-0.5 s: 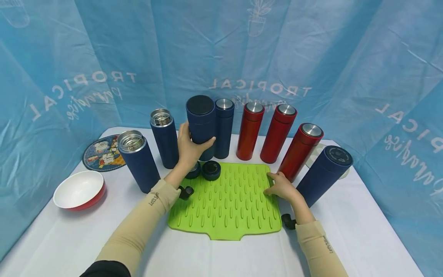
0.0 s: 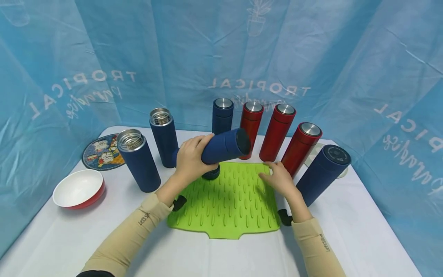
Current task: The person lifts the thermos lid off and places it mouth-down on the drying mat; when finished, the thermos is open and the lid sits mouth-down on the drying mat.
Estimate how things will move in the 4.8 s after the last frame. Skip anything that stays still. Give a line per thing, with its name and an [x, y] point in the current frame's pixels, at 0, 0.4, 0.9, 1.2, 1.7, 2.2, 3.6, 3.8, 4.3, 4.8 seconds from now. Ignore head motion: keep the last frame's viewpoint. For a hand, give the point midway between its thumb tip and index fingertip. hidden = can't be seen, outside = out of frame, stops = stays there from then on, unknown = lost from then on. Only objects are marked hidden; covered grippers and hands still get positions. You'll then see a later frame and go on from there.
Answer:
navy blue thermos body: [206, 150] [202, 162] [201, 165] [201, 165] [200, 165] [202, 166] [198, 169] stops
navy lid with black top: [239, 142] [244, 163] [244, 167] [243, 168] [243, 168] [244, 163] [240, 169] stops
left hand: [211, 149] [213, 161] [212, 165] [211, 165] [211, 166] [212, 164] [208, 169] stops
right hand: [255, 168] [247, 151] [236, 158] [236, 160] [236, 159] [236, 152] [230, 165] [231, 169] [234, 157] [233, 164]

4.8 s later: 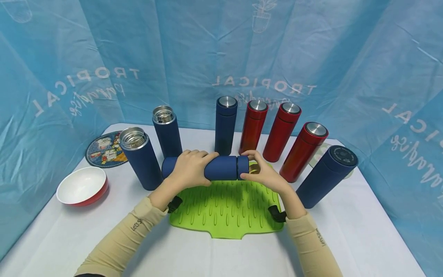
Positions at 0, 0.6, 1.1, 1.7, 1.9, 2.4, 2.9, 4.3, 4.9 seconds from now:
navy blue thermos body: [200, 168] [201, 169] [200, 169] [200, 168] [200, 169] [200, 170] [200, 168] [200, 128] [199, 130]
left hand: [211, 168] [211, 169] [210, 169] [210, 169] [209, 169] [209, 169] [207, 166] [197, 121] [196, 123]
right hand: [236, 163] [236, 156] [235, 162] [236, 160] [237, 161] [239, 166] [244, 164] stops

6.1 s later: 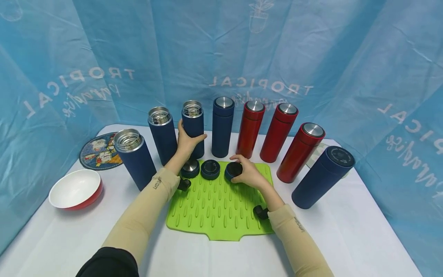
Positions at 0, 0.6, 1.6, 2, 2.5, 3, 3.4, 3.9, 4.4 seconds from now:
navy blue thermos body: [221, 134] [221, 134] [221, 134] [221, 134] [221, 134] [222, 133] [222, 133] [222, 135] [215, 144]
navy lid with silver top: [224, 105] [224, 105] [224, 105] [224, 105] [224, 105] [224, 105] [224, 106] [222, 108] [240, 136]
left hand: [190, 126] [189, 130] [201, 140] [211, 135] [215, 128] [216, 124] [216, 125] [219, 126] [222, 141]
right hand: [226, 168] [224, 167] [225, 165] [233, 161] [252, 167] [260, 179] stops

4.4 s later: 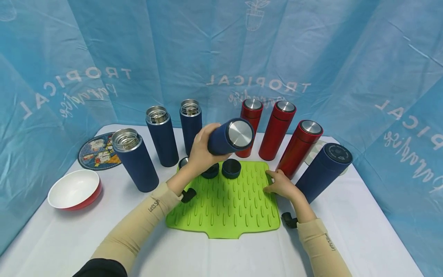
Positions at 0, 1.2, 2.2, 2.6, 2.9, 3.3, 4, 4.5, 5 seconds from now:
navy blue thermos body: [213, 143] [202, 164] [201, 163] [200, 164] [200, 165] stops
navy lid with silver top: [238, 135] [244, 165] stops
left hand: [220, 140] [213, 166] [213, 165] [213, 165] [212, 167] stops
right hand: [259, 180] [250, 156] [237, 159] [236, 160] [237, 167] [236, 174] [237, 160] stops

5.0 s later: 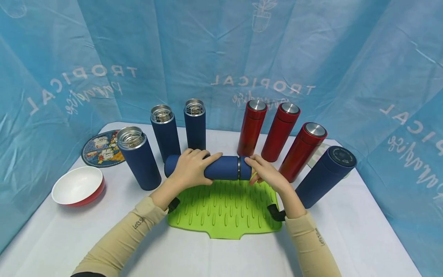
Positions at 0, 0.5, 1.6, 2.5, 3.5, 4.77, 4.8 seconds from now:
navy blue thermos body: [203, 167] [203, 168] [204, 168] [209, 169] [214, 131] [226, 132] [226, 132]
navy lid with silver top: [246, 168] [246, 168] [252, 165] [259, 162] [264, 170] stops
left hand: [213, 168] [213, 168] [213, 167] [213, 166] [209, 122] [223, 124] [223, 124]
right hand: [241, 160] [239, 163] [247, 160] [254, 158] [256, 165] [256, 170] [256, 170]

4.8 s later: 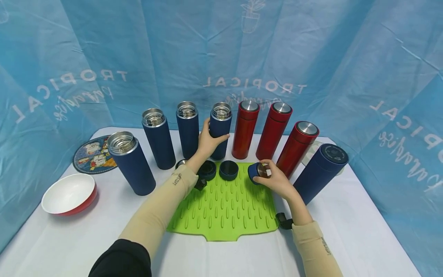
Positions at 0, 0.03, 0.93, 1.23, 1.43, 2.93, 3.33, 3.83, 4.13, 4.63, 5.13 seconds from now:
navy lid with silver top: [258, 172] [258, 172] [253, 170] stops
left hand: [216, 125] [216, 125] [213, 126] [208, 137] [205, 151] [168, 216] unknown
right hand: [251, 170] [250, 170] [247, 168] [244, 167] [243, 166] [242, 162] [247, 137] [245, 125] [243, 125] [239, 127] [239, 121]

